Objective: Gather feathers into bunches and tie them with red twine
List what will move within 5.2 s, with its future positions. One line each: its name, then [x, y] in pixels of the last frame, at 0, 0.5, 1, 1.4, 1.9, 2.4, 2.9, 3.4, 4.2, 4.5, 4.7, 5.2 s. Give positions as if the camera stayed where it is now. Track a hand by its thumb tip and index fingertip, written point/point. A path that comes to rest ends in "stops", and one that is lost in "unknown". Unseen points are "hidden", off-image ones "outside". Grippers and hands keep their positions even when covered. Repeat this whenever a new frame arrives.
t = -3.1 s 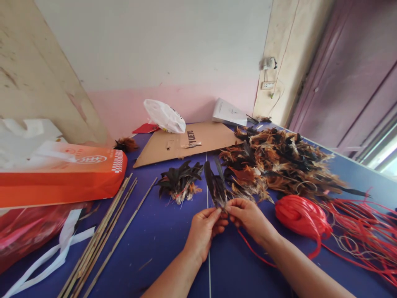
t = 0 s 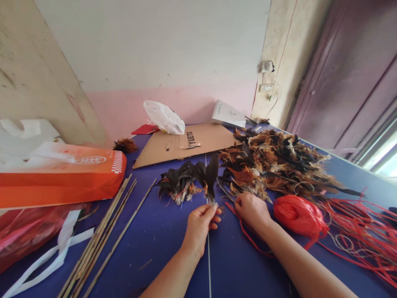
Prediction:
bunch of black feathers: [208, 179] [208, 180] [213, 183] [218, 184] [218, 184] [215, 185] [215, 185] [221, 185] [218, 185] [213, 184] [209, 184] [208, 184]
single dark feather: [226, 192] [222, 179] hidden hidden hidden hidden hidden hidden hidden hidden hidden hidden
left hand: [217, 205]/[220, 209] [220, 208]/[221, 207] [222, 210]/[224, 211] [225, 213]/[227, 214] [225, 212]/[227, 214] [224, 213]/[225, 213] [226, 214]/[228, 214] [228, 217]/[228, 219] [229, 216]/[230, 220] [225, 213]/[226, 218] [222, 211]/[224, 215] [221, 210]/[224, 212]
right hand: [240, 201]/[239, 206] [229, 200]/[227, 203] [223, 210]/[226, 215] [224, 205]/[228, 211] [224, 205]/[228, 215] [222, 207]/[223, 211] [224, 207]/[226, 207] [224, 209]/[224, 205] [222, 208]/[225, 211] [237, 194]/[237, 198] [245, 196]/[244, 198] [242, 195]/[241, 198]

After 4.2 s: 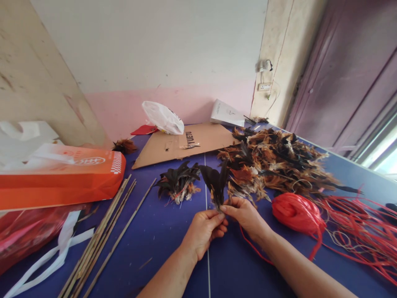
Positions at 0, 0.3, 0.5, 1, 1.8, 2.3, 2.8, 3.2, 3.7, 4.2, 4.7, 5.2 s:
bunch of black feathers: [216, 184] [212, 183] [208, 183] [207, 183] [204, 183] [202, 180] [203, 181] [202, 180] [204, 185] [211, 183] [216, 184] [219, 183]
small brown feather: hidden hidden hidden [232, 188] [215, 196] [222, 199] [222, 199] [223, 200] hidden hidden hidden hidden
left hand: [227, 215]/[229, 219] [224, 212]/[225, 217] [221, 209]/[223, 214] [220, 208]/[223, 211] [221, 209]/[223, 208] [215, 204]/[218, 207] [217, 206]/[220, 208] [217, 206]/[219, 208] [220, 209]/[222, 209] [222, 210]/[225, 213] [223, 212]/[224, 215] [227, 214]/[228, 222]
right hand: [221, 207]/[223, 210] [235, 193]/[236, 196] [244, 195]/[243, 197] [241, 193]/[240, 197] [224, 208]/[221, 211] [236, 197]/[231, 197] [230, 198]/[230, 201] [232, 197]/[231, 201] [222, 207]/[220, 209] [223, 208]/[224, 213] [226, 212]/[223, 213] [225, 207]/[228, 213]

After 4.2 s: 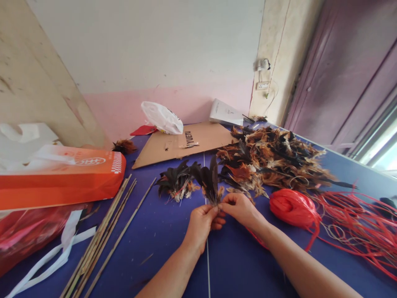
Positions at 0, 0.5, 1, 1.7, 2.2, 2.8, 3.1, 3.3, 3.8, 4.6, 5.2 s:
bunch of black feathers: [210, 180] [214, 181] [217, 180] [209, 183] [201, 178] [201, 178] [201, 177] [201, 178] [202, 180] [208, 179] [212, 180]
short red twine strip: [243, 215] [243, 215] [243, 215] [243, 215] [243, 215] [243, 215] [253, 228] [230, 200] [234, 230] [213, 234] [212, 236]
left hand: [221, 206]/[223, 209] [221, 208]/[223, 211] [225, 210]/[226, 218] [219, 206]/[223, 208] [213, 200]/[217, 203] [214, 202]/[218, 202] [214, 202]/[217, 202] [214, 202]/[217, 202] [215, 201]/[218, 203] [221, 207]/[225, 207] [223, 209]/[227, 208]
right hand: [222, 204]/[223, 210] [224, 208]/[222, 210] [223, 204]/[226, 209] [219, 214]/[220, 200] [247, 194]/[244, 197] [251, 207]/[247, 211] [239, 202]/[242, 205] [234, 202]/[233, 205] [220, 207]/[224, 208] [225, 202]/[223, 206] [224, 202]/[224, 206]

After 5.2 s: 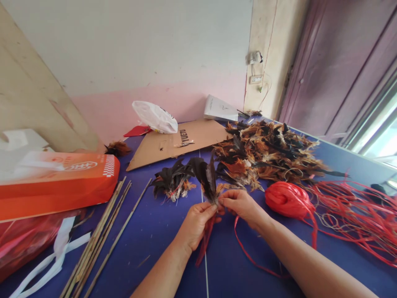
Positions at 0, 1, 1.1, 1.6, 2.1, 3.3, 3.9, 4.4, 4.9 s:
bunch of black feathers: [207, 177] [199, 178] [200, 179] [199, 178] [199, 179] [196, 176] [200, 176] stops
short red twine strip: [207, 234] [209, 230] [209, 230] [209, 229] [208, 228] [222, 225] [221, 224] [216, 228] [214, 232]
left hand: [219, 206]/[222, 204] [214, 202]/[215, 200] [214, 203]/[215, 200] [214, 202]/[216, 200] [214, 201]/[216, 201] [210, 199]/[213, 198] [212, 201]/[217, 198] [214, 202]/[219, 200] [215, 203]/[218, 197]

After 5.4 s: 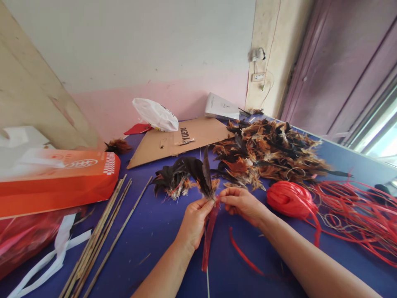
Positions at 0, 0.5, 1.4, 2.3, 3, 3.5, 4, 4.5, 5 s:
bunch of black feathers: [203, 175] [202, 175] [203, 174] [206, 172] [204, 172] [195, 172] [205, 175] [202, 204] [189, 177]
short red twine strip: [209, 233] [210, 232] [209, 233] [208, 239] [207, 238] [221, 233] [232, 197] [212, 226] [193, 235]
left hand: [216, 201]/[219, 199] [215, 201]/[218, 198] [215, 201]/[219, 197] [215, 201]/[219, 195] [214, 201]/[218, 195] [210, 197]/[213, 195] [212, 202]/[214, 204] [194, 236]/[198, 241] [199, 207]/[202, 204]
right hand: [221, 199]/[222, 198] [221, 198]/[225, 200] [220, 198]/[222, 200] [221, 202]/[221, 206] [220, 200]/[220, 203] [221, 197]/[222, 201] [250, 171]/[251, 171] [259, 167]/[262, 167] [247, 173]/[248, 174]

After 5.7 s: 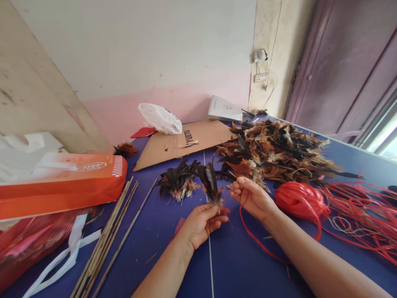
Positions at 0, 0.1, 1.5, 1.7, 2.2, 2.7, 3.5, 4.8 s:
bunch of black feathers: [211, 185] [212, 186] hidden [269, 237] [217, 174] [239, 184] [247, 198] [223, 181]
right hand: [241, 181]/[241, 182] [241, 181]/[241, 183] [218, 214]/[216, 219] [232, 197]/[235, 199] [225, 211]/[220, 210] [222, 209]/[219, 215] [232, 210]/[231, 211] [215, 202]/[218, 210]

